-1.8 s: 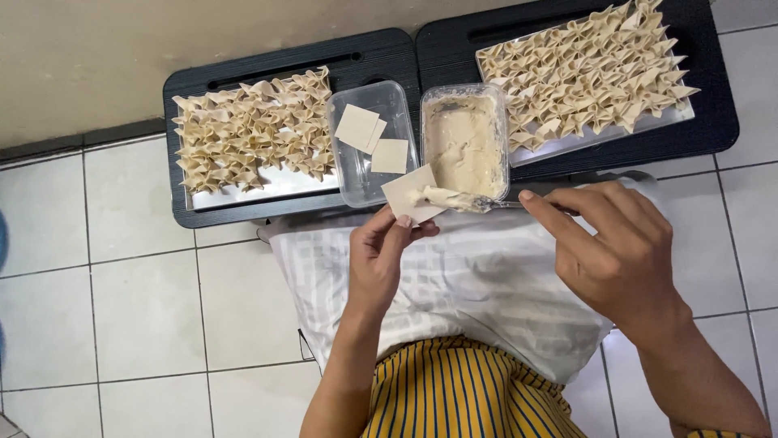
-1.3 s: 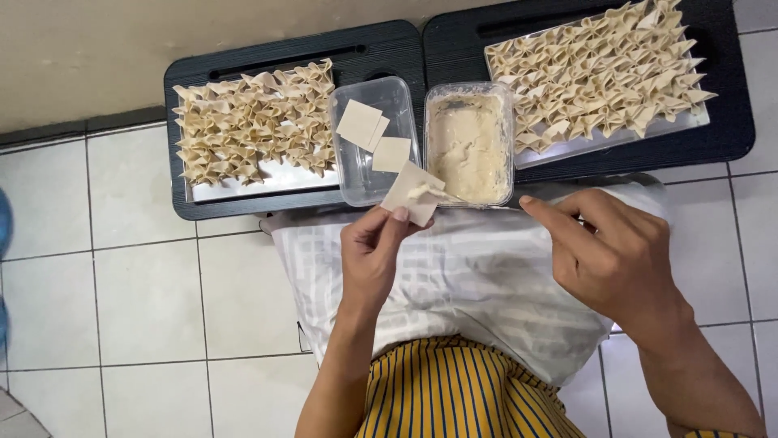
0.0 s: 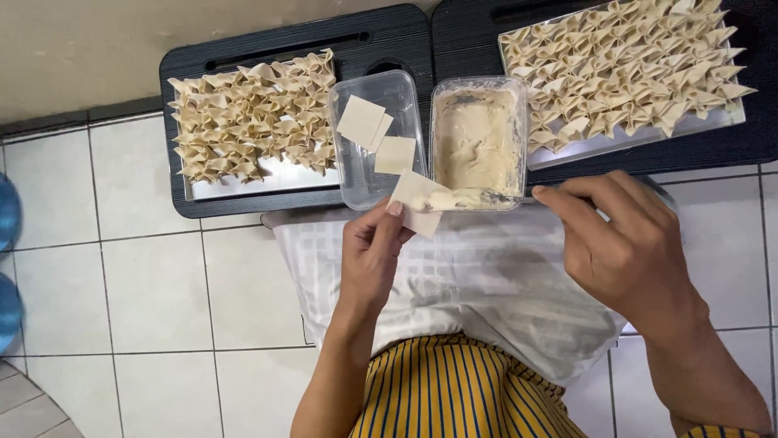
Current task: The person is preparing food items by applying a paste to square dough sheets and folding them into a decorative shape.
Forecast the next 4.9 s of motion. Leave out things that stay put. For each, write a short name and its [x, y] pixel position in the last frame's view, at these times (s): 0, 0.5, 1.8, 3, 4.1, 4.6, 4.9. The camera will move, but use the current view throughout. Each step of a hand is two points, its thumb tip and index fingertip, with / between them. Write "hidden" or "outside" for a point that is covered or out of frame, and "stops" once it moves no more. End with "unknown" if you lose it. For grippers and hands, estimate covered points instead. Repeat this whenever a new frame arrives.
square dough sheet: [419, 202] [423, 195] [415, 192] [423, 193] [413, 184] [417, 191] [416, 192]
left hand: [395, 210]/[420, 208] [411, 215]/[428, 203] [399, 210]/[428, 208] [406, 205]/[432, 195] [399, 202]/[422, 210] [397, 208]/[419, 216] [393, 205]/[413, 223]
right hand: [580, 209]/[545, 193] [572, 210]/[538, 202] [591, 214]/[542, 194] [605, 211]/[554, 197] [594, 207]/[553, 195] stops

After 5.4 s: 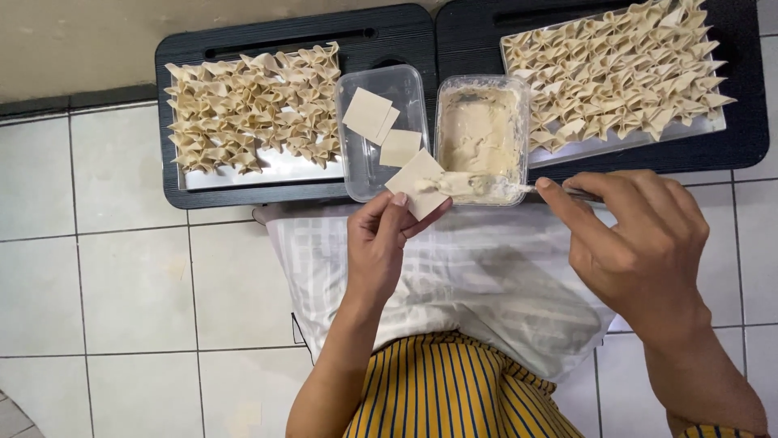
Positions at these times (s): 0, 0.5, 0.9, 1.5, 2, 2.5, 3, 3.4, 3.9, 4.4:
square dough sheet: [421, 185] [428, 200] [422, 195] [433, 196] [428, 197] [419, 187] [416, 191] [420, 196] [432, 202] [434, 205]
metal fork: [517, 187] [518, 200] [516, 200] [514, 209] [520, 196] [524, 196] [520, 168] [504, 178] hidden hidden
left hand: [402, 199]/[422, 210] [410, 209]/[425, 198] [403, 201]/[422, 200] [417, 201]/[434, 195] [410, 205]/[423, 192] [402, 196]/[420, 178] [396, 200]/[417, 186] [397, 202]/[412, 181] [411, 205]/[428, 187] [451, 247]/[443, 197]
right hand: [596, 205]/[548, 187] [591, 220]/[550, 200] [600, 220]/[553, 198] [584, 222]/[545, 208] [597, 216]/[553, 197] [596, 212]/[561, 195] [556, 175]/[541, 158] [508, 172]/[511, 158] [448, 218]/[450, 216] [447, 208]/[457, 207]

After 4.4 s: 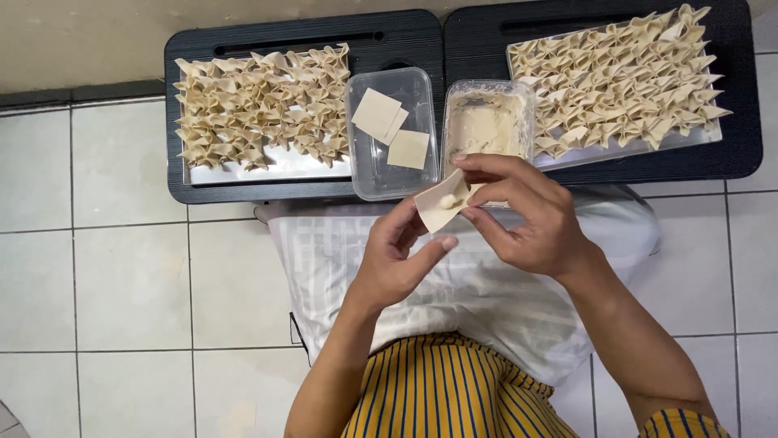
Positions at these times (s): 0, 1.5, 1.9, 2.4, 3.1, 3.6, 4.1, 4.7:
square dough sheet: [444, 201] [453, 199] [459, 202] [455, 208] [458, 209] [457, 202] [442, 191] [428, 194]
left hand: [460, 242]/[452, 193] [448, 214]/[447, 191] [441, 217]/[447, 208] [440, 219]/[427, 206] [453, 214]/[450, 212] [449, 218]/[453, 206] [443, 220]/[438, 197] [422, 207]/[416, 194]
right hand: [458, 203]/[468, 202] [468, 190]/[474, 182] [474, 192]/[480, 179] [475, 200]/[478, 187] [470, 205]/[469, 187] [470, 202]/[470, 184] [459, 196]/[459, 178] [441, 213]/[456, 186]

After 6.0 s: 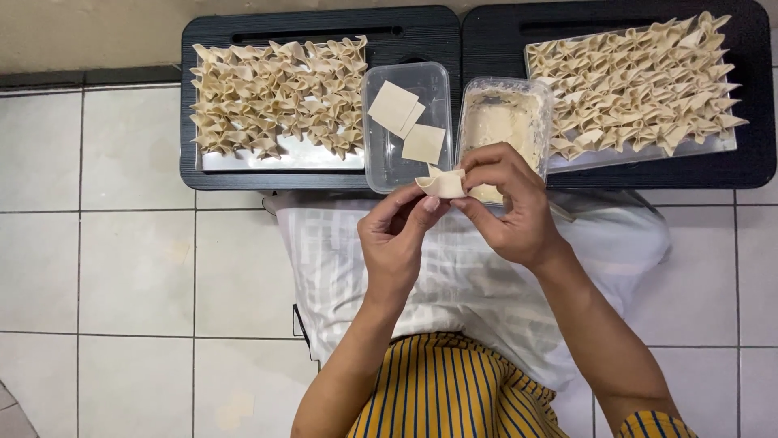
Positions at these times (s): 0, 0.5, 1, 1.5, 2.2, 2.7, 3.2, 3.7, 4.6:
square dough sheet: [442, 184] [438, 184] [440, 187] [444, 204] [434, 218] [424, 220] [438, 223] [436, 215] [436, 225]
left hand: [436, 198]/[433, 186] [432, 199]/[431, 187] [436, 201]/[437, 189] [436, 215]/[438, 204] [441, 228]/[417, 215] [436, 226]/[416, 224] [426, 238]/[428, 233] [429, 232]/[422, 230] [432, 231]/[423, 224]
right hand: [453, 194]/[461, 184] [453, 191]/[452, 193] [459, 184]/[458, 196] [451, 205]/[459, 175] [448, 215]/[451, 206] [449, 226]/[443, 211] [458, 223]/[455, 219] [469, 205]/[459, 204] [455, 221]/[455, 214]

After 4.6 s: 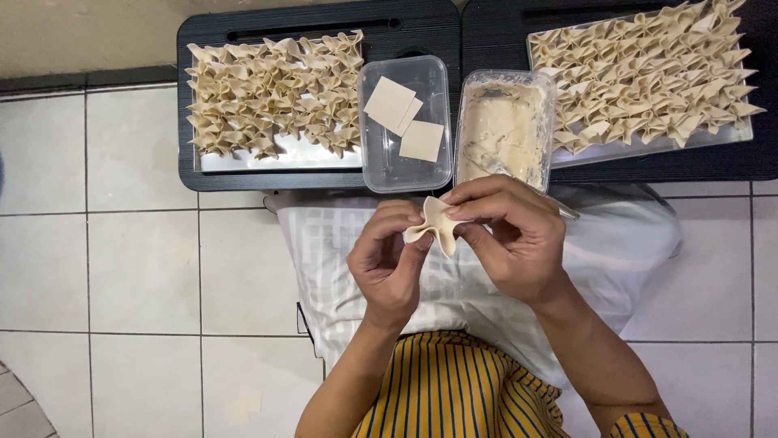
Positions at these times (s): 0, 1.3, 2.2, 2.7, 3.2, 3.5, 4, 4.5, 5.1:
square dough sheet: [434, 225] [432, 220] [429, 218] [429, 218] [426, 218] [427, 220] [426, 223] [421, 211] [410, 208]
left hand: [430, 231]/[421, 225] [425, 231]/[421, 218] [424, 229]/[422, 214] [424, 227]/[422, 214] [422, 225]/[422, 214] [423, 227]/[423, 216] [423, 229]/[423, 218] [402, 223]/[379, 212] [406, 221]/[401, 209]
right hand: [454, 221]/[453, 214] [439, 222]/[448, 202] [446, 213]/[443, 195] [452, 216]/[444, 197] [448, 214]/[441, 195] [443, 220]/[440, 201] [441, 219]/[443, 203] [440, 213]/[449, 207] [436, 212]/[436, 204]

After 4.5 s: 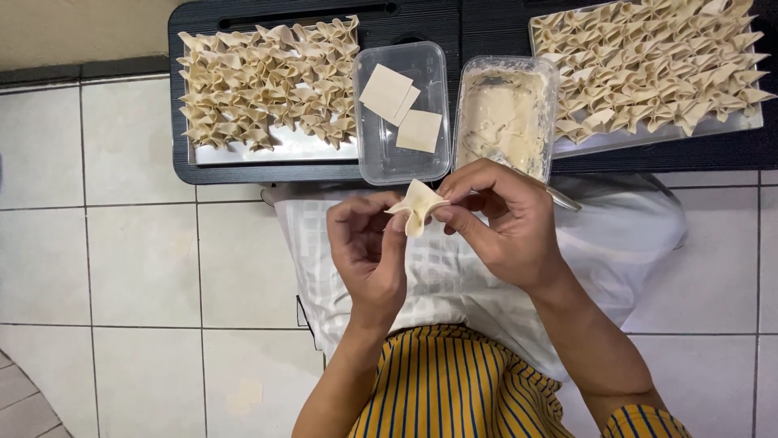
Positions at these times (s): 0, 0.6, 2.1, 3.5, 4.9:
square dough sheet: [417, 206] [406, 202] [397, 205] [401, 223] [401, 224]
left hand: [398, 218]/[375, 207] [403, 216]/[397, 203] [395, 221]/[393, 209] [401, 227]/[394, 218] [401, 230]/[394, 221]
right hand: [436, 208]/[445, 201] [432, 207]/[432, 199] [408, 201]/[418, 206] [411, 221]/[423, 191] [409, 223]/[415, 205]

